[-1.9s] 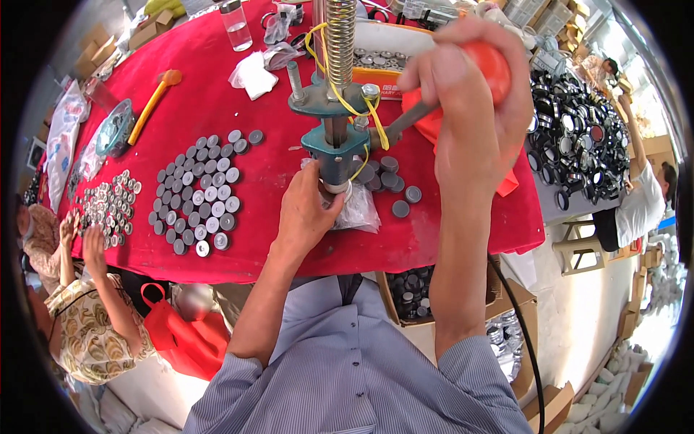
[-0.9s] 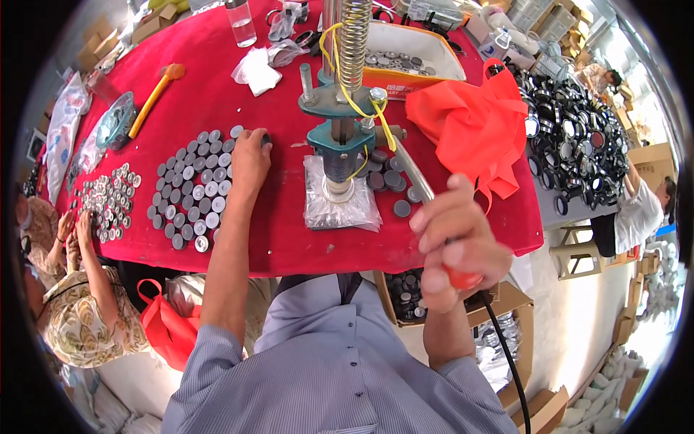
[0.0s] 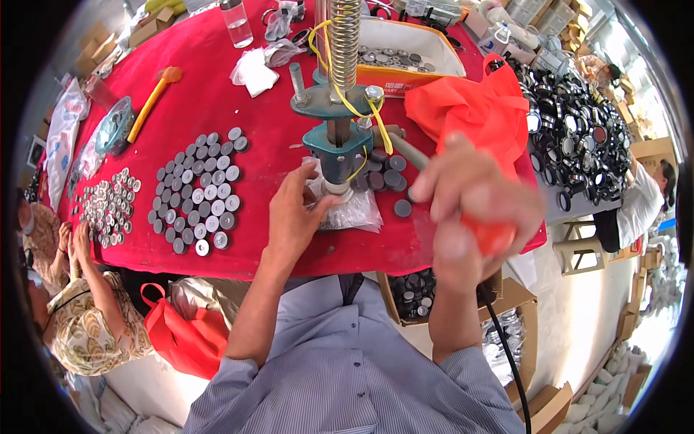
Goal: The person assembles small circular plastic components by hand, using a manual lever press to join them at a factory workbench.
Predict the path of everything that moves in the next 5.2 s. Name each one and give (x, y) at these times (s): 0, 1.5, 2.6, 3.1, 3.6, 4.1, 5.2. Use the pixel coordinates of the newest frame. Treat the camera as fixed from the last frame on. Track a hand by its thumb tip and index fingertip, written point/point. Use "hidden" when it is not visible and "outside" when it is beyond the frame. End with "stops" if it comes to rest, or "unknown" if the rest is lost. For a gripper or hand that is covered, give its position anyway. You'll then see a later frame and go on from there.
metal press lever with red ball knob: (445, 182) (429, 205) (417, 221) (417, 217) (445, 142) (436, 184) (432, 158)
gray round plastic cap: (232, 173) (247, 187) hidden hidden hidden hidden hidden
gray round plastic cap: (220, 240) hidden (219, 242) (225, 243) (318, 191) hidden hidden
gray round plastic cap: (227, 220) (227, 220) (227, 220) (227, 220) (227, 220) (227, 220) (265, 216)
left hand: (333, 199)/(314, 165) (250, 192)/(247, 171) (227, 239)/(215, 229) (236, 244)/(222, 233) (331, 199)/(312, 169) (335, 203)/(315, 170) (281, 223)/(262, 204)
right hand: (441, 249)/(478, 197) (418, 282)/(447, 256) (409, 316)/(427, 287) (419, 323)/(433, 284) (454, 154)/(474, 118) (454, 279)/(474, 204) (481, 225)/(490, 150)

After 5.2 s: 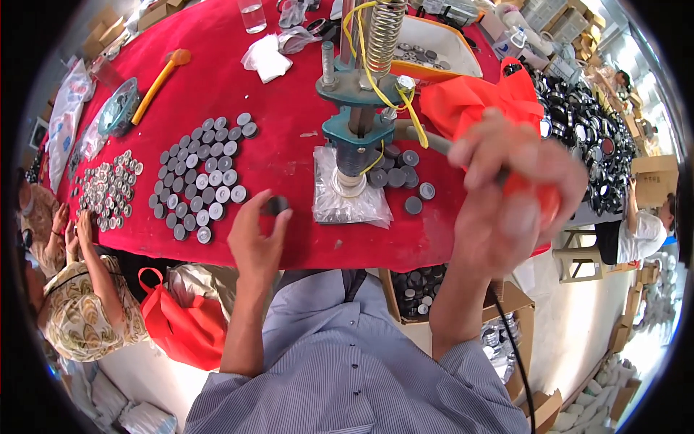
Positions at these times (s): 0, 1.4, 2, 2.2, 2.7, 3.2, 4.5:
metal press lever with red ball knob: (464, 154) (437, 216) (466, 82) (475, 74) (445, 209) (435, 212) (472, 110)
gray round plastic cap: (239, 193) (237, 197) (328, 183) (343, 184) hidden hidden hidden
left hand: (286, 213)/(267, 193) (254, 209)/(248, 190) (332, 193)/(316, 165) (355, 188)/(342, 164) (342, 196)/(329, 164) (223, 230)/(208, 219) (350, 187)/(336, 159)
right hand: (511, 226)/(521, 151) (424, 310)/(444, 280) (506, 17)/outside outside (446, 327)/(463, 272) (425, 305)/(450, 283) (505, 71)/(503, 39)

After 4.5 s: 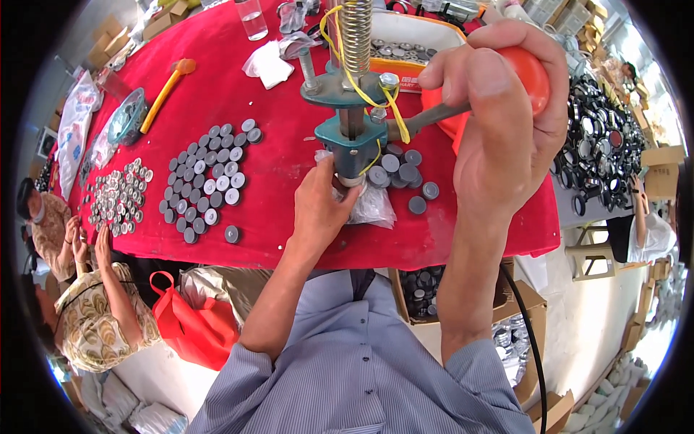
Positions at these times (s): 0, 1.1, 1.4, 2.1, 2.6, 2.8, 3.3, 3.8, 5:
metal press lever with red ball knob: (455, 107) (440, 203) (446, 112) (449, 168) (430, 213) (434, 212) (449, 91) (447, 68) (425, 210)
gray round plastic cap: (232, 233) (259, 231) (303, 188) hidden hidden hidden hidden hidden hidden
gray round plastic cap: (232, 196) (232, 196) (232, 196) (232, 196) (232, 199) (231, 198) (271, 197) (337, 189) hidden
left hand: (354, 189)/(340, 162) (275, 224)/(258, 203) (330, 194)/(314, 163) (347, 196)/(324, 161) (244, 209)/(236, 191) (243, 209)/(232, 194) (281, 200)/(263, 187) (359, 191)/(336, 163) (241, 190)/(235, 177)
right hand: (484, 64)/(483, 30) (434, 282)/(467, 250) (499, 65)/(492, 32) (459, 228)/(497, 186) (415, 310)/(446, 281) (417, 304)/(452, 272) (482, 35)/(481, 2) outside (401, 295)/(427, 284)

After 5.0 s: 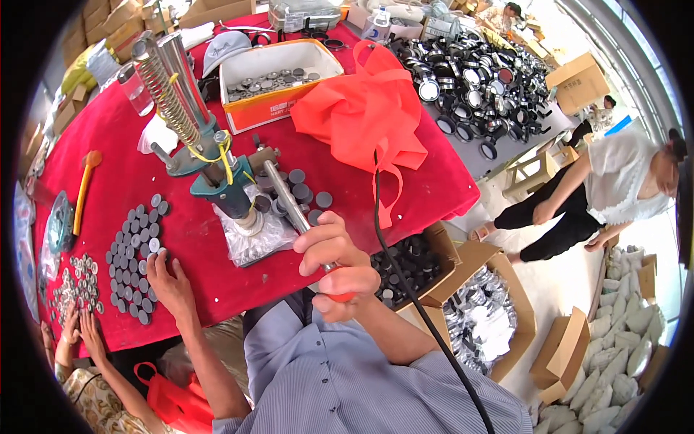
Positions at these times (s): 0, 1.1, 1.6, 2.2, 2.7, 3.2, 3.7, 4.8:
metal press lever with red ball knob: (299, 221) (272, 104) (270, 159) (311, 217) (310, 216) (308, 217) (280, 143) (309, 221)
gray round plastic cap: (162, 253) (235, 229) hidden hidden hidden hidden hidden hidden
gray round plastic cap: (163, 207) (163, 207) (163, 207) (166, 204) (175, 207) (191, 227) (238, 232) hidden
left hand: (171, 261)/(162, 250) (254, 232)/(230, 213) (253, 234)/(231, 211) (181, 215)/(170, 202) (182, 212)/(174, 203) (198, 227)/(189, 224) (250, 236)/(230, 223) (224, 251)/(214, 241)
right hand: (311, 302)/(327, 284) (267, 42)/(262, 24) (291, 152)/(296, 115) (326, 306)/(347, 278) (323, 304)/(344, 278) (320, 299)/(341, 275) (251, 134)/(264, 95) (323, 306)/(340, 283)

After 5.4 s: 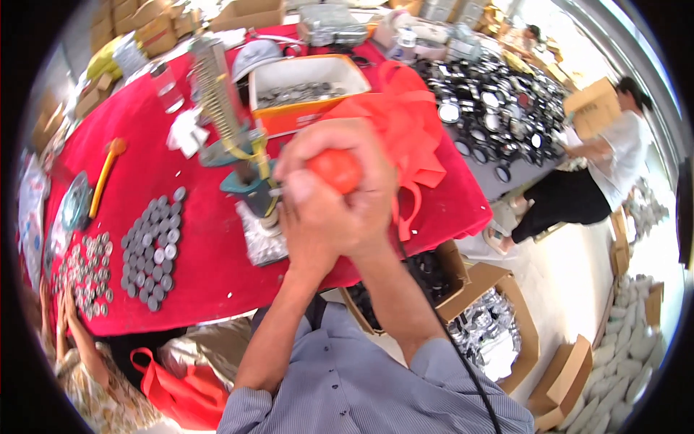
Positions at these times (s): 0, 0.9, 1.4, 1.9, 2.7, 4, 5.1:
metal press lever with red ball knob: (301, 182) (283, 180) (278, 107) stops
gray round plastic cap: hidden hidden (248, 237) (282, 261) (324, 287) hidden hidden
left hand: (341, 230)/(316, 196) (343, 207)/(327, 178) (261, 231)/(240, 211) (281, 271)/(250, 237) (317, 292)/(307, 276) (246, 292)/(247, 285) (176, 324)/(168, 321)
right hand: (291, 179)/(303, 152) (231, 203)/(248, 165) (232, 55)/(250, 48) (329, 186)/(332, 155) (320, 293)/(324, 274) (270, 195)/(269, 180) (295, 181)/(291, 166)

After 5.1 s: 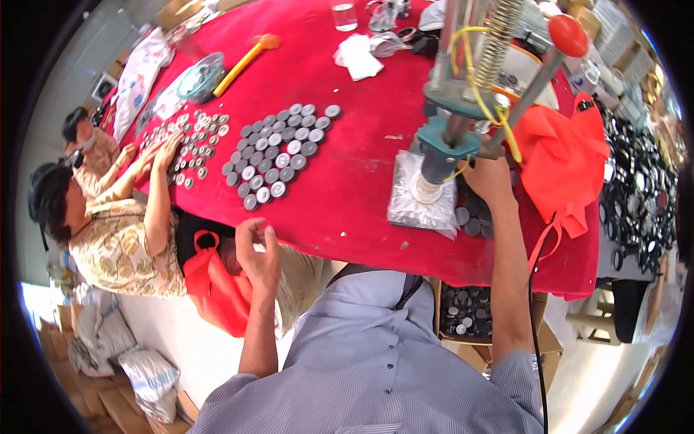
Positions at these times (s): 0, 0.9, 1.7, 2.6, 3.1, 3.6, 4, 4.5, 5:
metal press lever with red ball knob: (534, 91) (534, 91) (525, 89) (498, 219) (509, 219) (567, 119) (560, 112) (507, 233) (515, 227)
gray round plastic cap: (278, 189) (352, 198) (411, 198) hidden hidden hidden hidden hidden hidden
gray round plastic cap: hidden (279, 186) (279, 186) (279, 186) (283, 191) (386, 189) (423, 190) hidden hidden
left hand: (269, 228)/(262, 222) (344, 207)/(333, 193) (427, 198)/(420, 166) (401, 198)/(397, 169) (290, 191)/(281, 182) (385, 197)/(372, 174) (430, 198)/(422, 167) (314, 173)/(305, 155) (304, 173)/(297, 160)
right hand: (463, 158)/(466, 142) (483, 211)/(486, 193) (611, 31)/(559, 12) (524, 327)/(491, 303) (537, 327)/(514, 285) (658, 129)/(626, 95) (613, 47)/(561, 46) (508, 347)/(495, 310) (536, 339)/(511, 301)

